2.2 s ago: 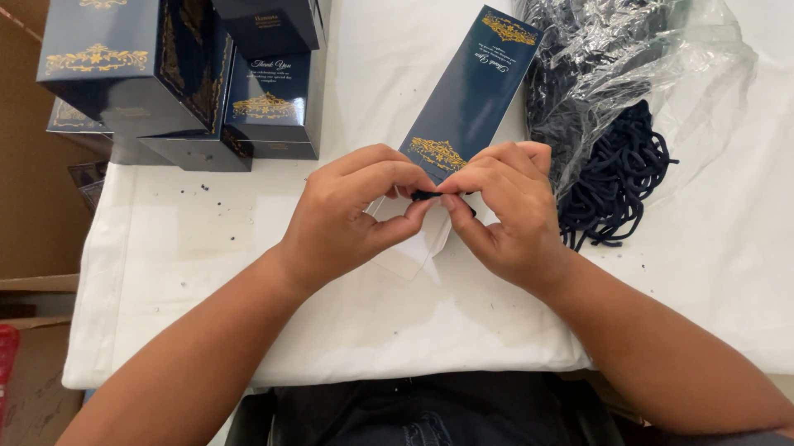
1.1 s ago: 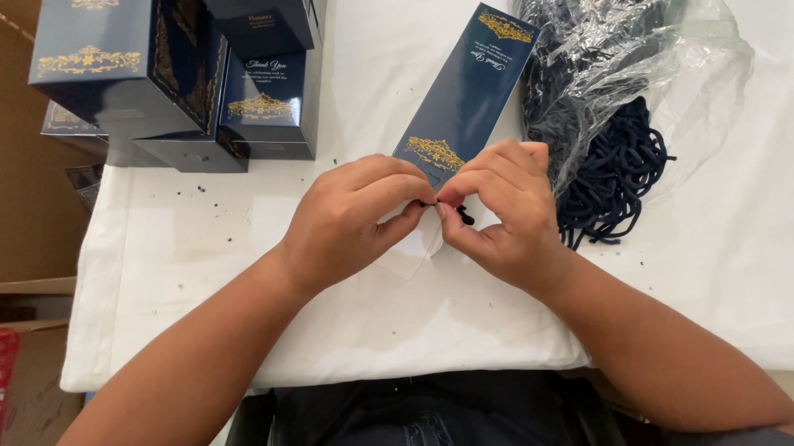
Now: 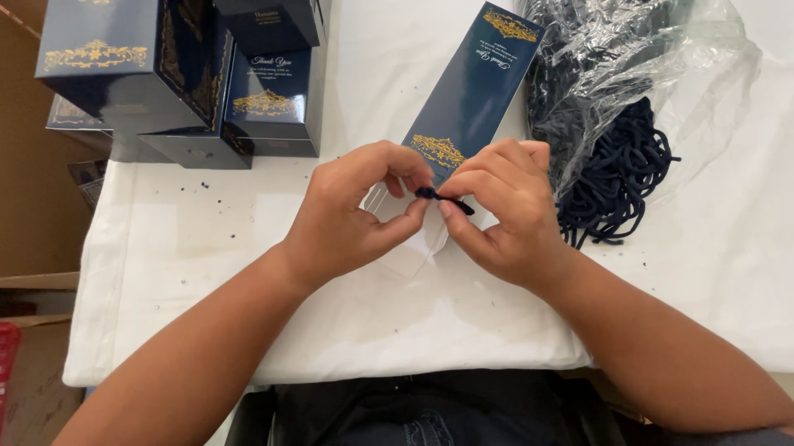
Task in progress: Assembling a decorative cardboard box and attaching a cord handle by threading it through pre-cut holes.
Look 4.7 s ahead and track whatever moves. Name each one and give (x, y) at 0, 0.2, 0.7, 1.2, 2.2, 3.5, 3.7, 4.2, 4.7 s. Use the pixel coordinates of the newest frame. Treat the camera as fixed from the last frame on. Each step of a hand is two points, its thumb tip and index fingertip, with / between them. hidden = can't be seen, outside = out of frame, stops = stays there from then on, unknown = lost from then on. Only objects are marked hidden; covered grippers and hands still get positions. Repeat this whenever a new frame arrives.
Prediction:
navy cardboard gift box with gold ornaments: (470, 95) (470, 95) (470, 95) (470, 95) (470, 95) (470, 95) (469, 94) (447, 92) (461, 81)
short navy cord: (443, 198) (443, 197) (443, 194) (443, 194) (438, 203) (452, 183) (438, 177) (554, 137) (511, 169)
left hand: (426, 198)/(424, 185) (435, 202)/(438, 190) (428, 199)/(429, 198) (418, 194)/(421, 196) (430, 211)/(427, 196) (409, 190)/(440, 127) (407, 187)/(446, 142) (344, 145)/(411, 114) (384, 152)/(393, 97)
right hand: (440, 195)/(447, 198) (444, 189)/(448, 198) (448, 186)/(453, 199) (457, 188)/(463, 204) (443, 199)/(444, 201) (496, 189)/(496, 183) (463, 185)/(484, 185) (600, 132)/(602, 159) (544, 147)/(538, 149)

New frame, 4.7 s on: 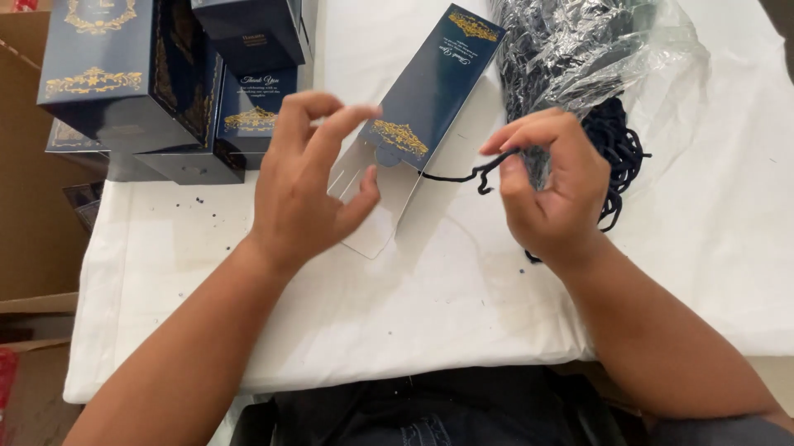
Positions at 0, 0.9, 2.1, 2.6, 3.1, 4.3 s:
navy cardboard gift box with gold ornaments: (435, 93) (449, 92) (432, 114) stops
short navy cord: (478, 171) (446, 185) (450, 205) (471, 176) (469, 179) (465, 187)
left hand: (367, 162)/(372, 110) (351, 163)/(398, 155) (406, 191)/(407, 159) (420, 194)/(399, 186) (430, 215)/(408, 222) (432, 217)/(391, 236)
right hand: (516, 150)/(509, 152) (472, 173)/(434, 165) (457, 167)/(437, 156) (451, 172)/(449, 163) (446, 175)/(444, 170) (441, 177)/(441, 178)

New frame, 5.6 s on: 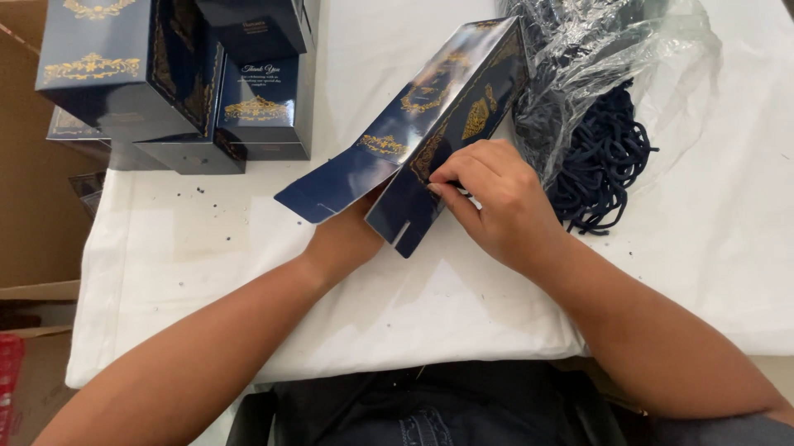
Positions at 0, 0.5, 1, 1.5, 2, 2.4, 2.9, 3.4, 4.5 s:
short navy cord: (454, 187) (453, 190) (456, 189) (446, 189) (435, 196) (434, 198) (443, 194) (442, 197) (436, 185)
left hand: (413, 199)/(409, 176) (411, 191)/(406, 178) (371, 186)/(368, 184) (405, 175)/(398, 182) (415, 180)/(407, 198) (413, 193)/(414, 201) (403, 192)/(407, 200) (346, 191)/(351, 195) (364, 200)/(370, 200)

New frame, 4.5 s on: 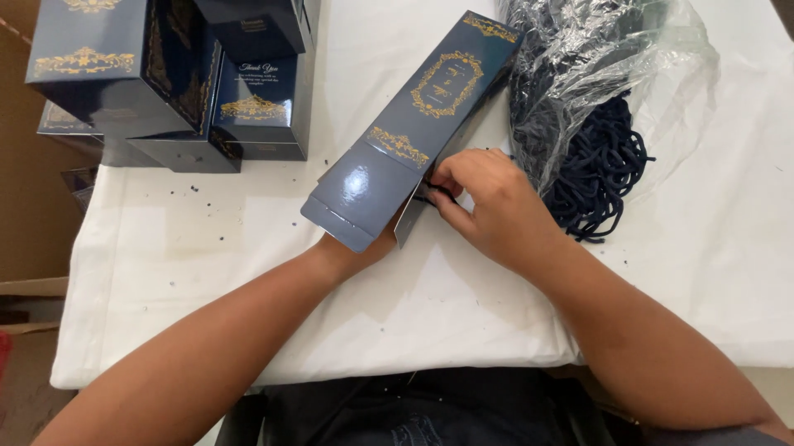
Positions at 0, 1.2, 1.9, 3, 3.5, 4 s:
short navy cord: (431, 190) (429, 196) (426, 197) (424, 208) (426, 204) (424, 197)
left hand: (359, 202)/(365, 202) (360, 203)/(368, 201) (356, 201)/(365, 198) (343, 206)/(354, 201) (345, 201)/(358, 195) (346, 197)/(360, 190)

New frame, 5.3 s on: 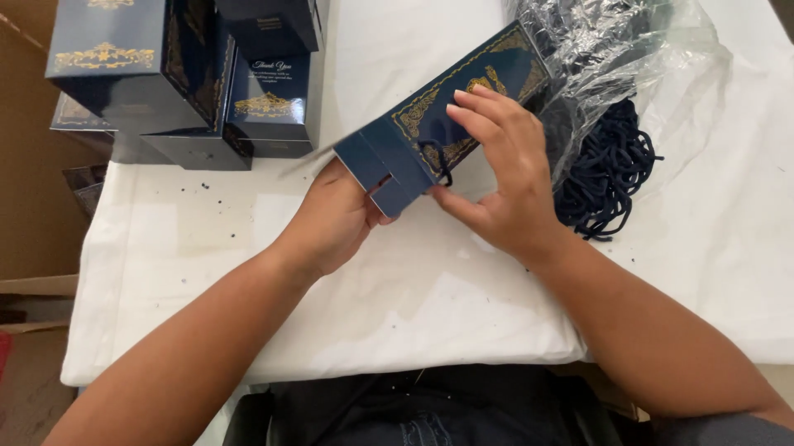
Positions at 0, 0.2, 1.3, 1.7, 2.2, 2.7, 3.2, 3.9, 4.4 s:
navy cardboard gift box with gold ornaments: (449, 114) (455, 109) (479, 66) (447, 78) (456, 85) (469, 97) (472, 93) (467, 89) (461, 88)
short navy cord: (439, 157) (466, 180) (451, 176) (438, 194) (431, 209) (438, 185) (440, 170) (434, 155) (424, 173)
left hand: (392, 163)/(400, 167) (406, 166)/(416, 181) (431, 203)/(433, 218) (409, 180)/(414, 154) (420, 164)/(416, 185) (436, 187)/(424, 198) (426, 183)/(415, 186) (416, 157)/(406, 177) (410, 175)/(410, 172)
right hand: (427, 179)/(451, 113) (422, 195)/(446, 116) (461, 159)/(465, 144) (450, 184)/(431, 169) (439, 189)/(423, 185) (443, 188)/(441, 178) (433, 179)/(460, 190) (445, 159)/(434, 167) (413, 183)/(439, 182)

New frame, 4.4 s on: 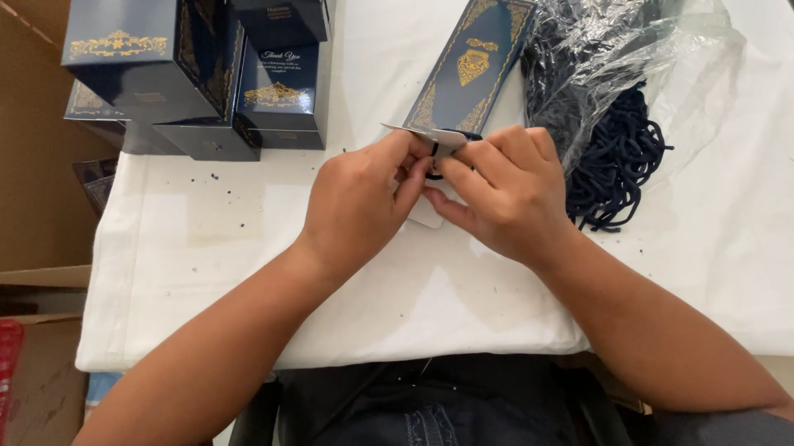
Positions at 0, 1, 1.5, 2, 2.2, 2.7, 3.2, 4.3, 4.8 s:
short navy cord: (433, 161) (444, 141) (444, 152) (444, 151) (449, 149) (458, 153) (460, 159) (447, 176) (452, 177)
left hand: (419, 163)/(419, 160) (431, 156)/(425, 162) (431, 164)/(430, 169) (433, 151)/(398, 159) (437, 155)/(401, 159) (450, 166)/(426, 162) (454, 174)/(454, 158) (446, 183)/(452, 171) (440, 190)/(445, 179)
right hand: (422, 170)/(449, 169) (459, 151)/(455, 148) (457, 148)/(455, 146) (446, 155)/(455, 166) (449, 151)/(457, 162) (466, 156)/(472, 169) (474, 168)/(482, 172) (454, 152)/(452, 141) (474, 156)/(463, 157)

